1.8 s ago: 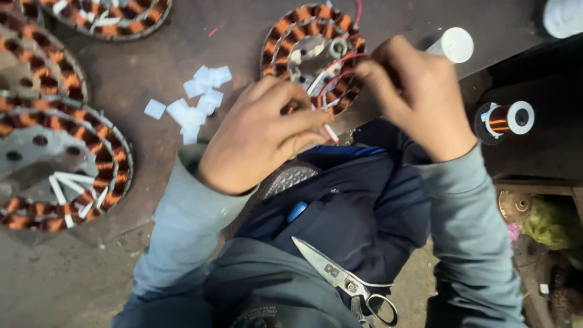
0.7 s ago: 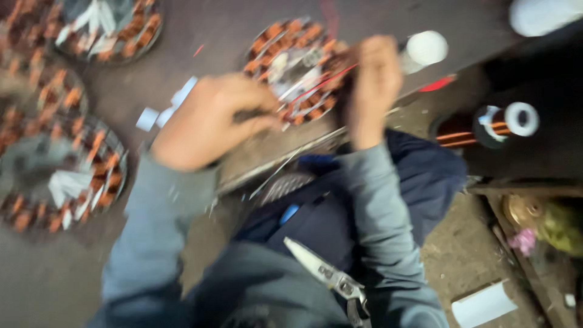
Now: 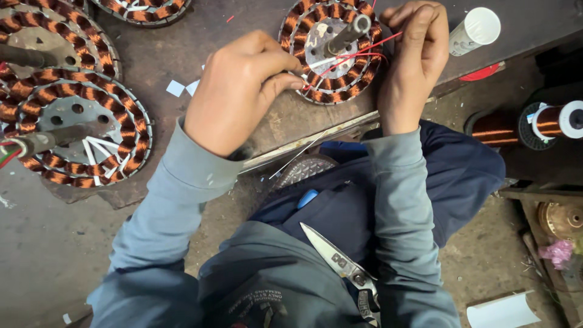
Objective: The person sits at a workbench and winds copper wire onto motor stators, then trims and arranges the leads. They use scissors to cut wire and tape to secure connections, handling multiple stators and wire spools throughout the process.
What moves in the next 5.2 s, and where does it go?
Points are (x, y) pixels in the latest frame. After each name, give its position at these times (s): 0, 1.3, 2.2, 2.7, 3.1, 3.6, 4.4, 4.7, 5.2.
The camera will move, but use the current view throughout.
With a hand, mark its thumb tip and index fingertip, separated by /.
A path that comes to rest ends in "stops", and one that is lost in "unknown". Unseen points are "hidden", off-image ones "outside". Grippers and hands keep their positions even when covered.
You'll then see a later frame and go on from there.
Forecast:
copper-wound stator with shaft: (331, 50) (335, 48) (338, 41) (340, 47) (335, 41) (332, 39) (330, 38) (330, 35) (327, 34)
red lead wire with white sleeve: (360, 52) (366, 45) (372, 39) (377, 44) (372, 41) (367, 44) (355, 68) (353, 62) (361, 36)
left hand: (299, 85)/(294, 65) (279, 77)/(283, 66) (278, 65)/(280, 55) (299, 70)/(295, 60) (286, 64)/(284, 41) (285, 59)/(276, 49) (280, 38)/(263, 33) (283, 31)/(267, 23) (274, 29)/(266, 13)
right hand: (427, 14)/(402, 33) (435, 11)/(416, 28) (441, 3)/(416, 24) (440, 9)/(417, 25) (437, 6)/(414, 26) (437, 6)/(420, 27) (380, 12)/(398, 36) (386, 14)/(398, 35) (439, 12)/(425, 24)

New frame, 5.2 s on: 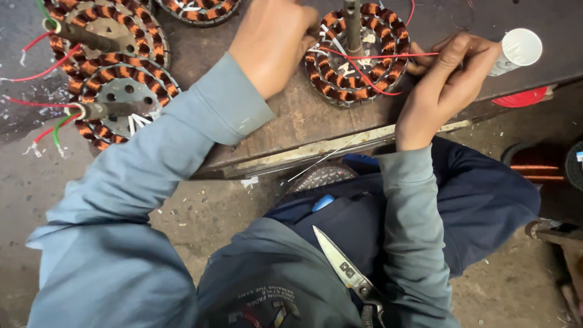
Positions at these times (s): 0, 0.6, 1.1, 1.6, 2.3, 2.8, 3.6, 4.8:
copper-wound stator with shaft: (356, 53) (359, 59) (351, 57) (333, 76) (341, 68) (340, 68) (337, 66) (341, 64)
red lead wire with white sleeve: (387, 56) (394, 62) (385, 54) (349, 72) (361, 55) (357, 55) (356, 51) (386, 43)
left hand: (309, 45)/(304, 31) (317, 49)/(307, 41) (303, 46)/(302, 43) (313, 95)/(311, 86) (305, 107)/(302, 95) (305, 107)/(303, 95) (306, 108)/(304, 95) (306, 102)/(306, 86)
right hand: (463, 40)/(450, 51) (475, 44)/(463, 53) (441, 40)/(429, 51) (342, 70)/(352, 66) (379, 38)/(391, 50) (358, 73)/(359, 54) (358, 54)/(363, 40) (422, 24)/(405, 31)

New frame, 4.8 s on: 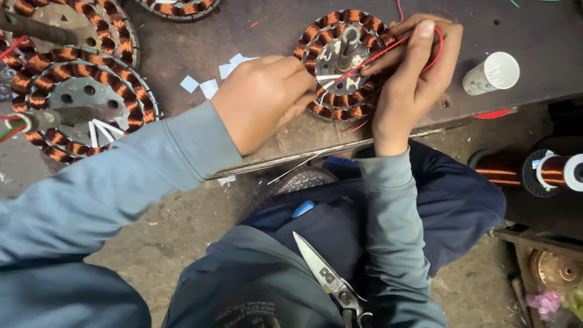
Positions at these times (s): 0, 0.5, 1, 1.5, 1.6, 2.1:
red lead wire with white sleeve: (392, 46) (397, 46) (393, 36) (395, 29) (391, 26) (407, 14)
left hand: (307, 104)/(308, 87) (309, 101)/(306, 86) (309, 95)/(303, 85) (302, 123)/(323, 90) (310, 118)/(332, 94) (338, 147)/(350, 130)
right hand: (428, 30)/(409, 35) (439, 30)/(419, 29) (432, 25)/(418, 23) (415, 17)/(411, 19) (412, 16)/(408, 19) (430, 19)/(423, 14)

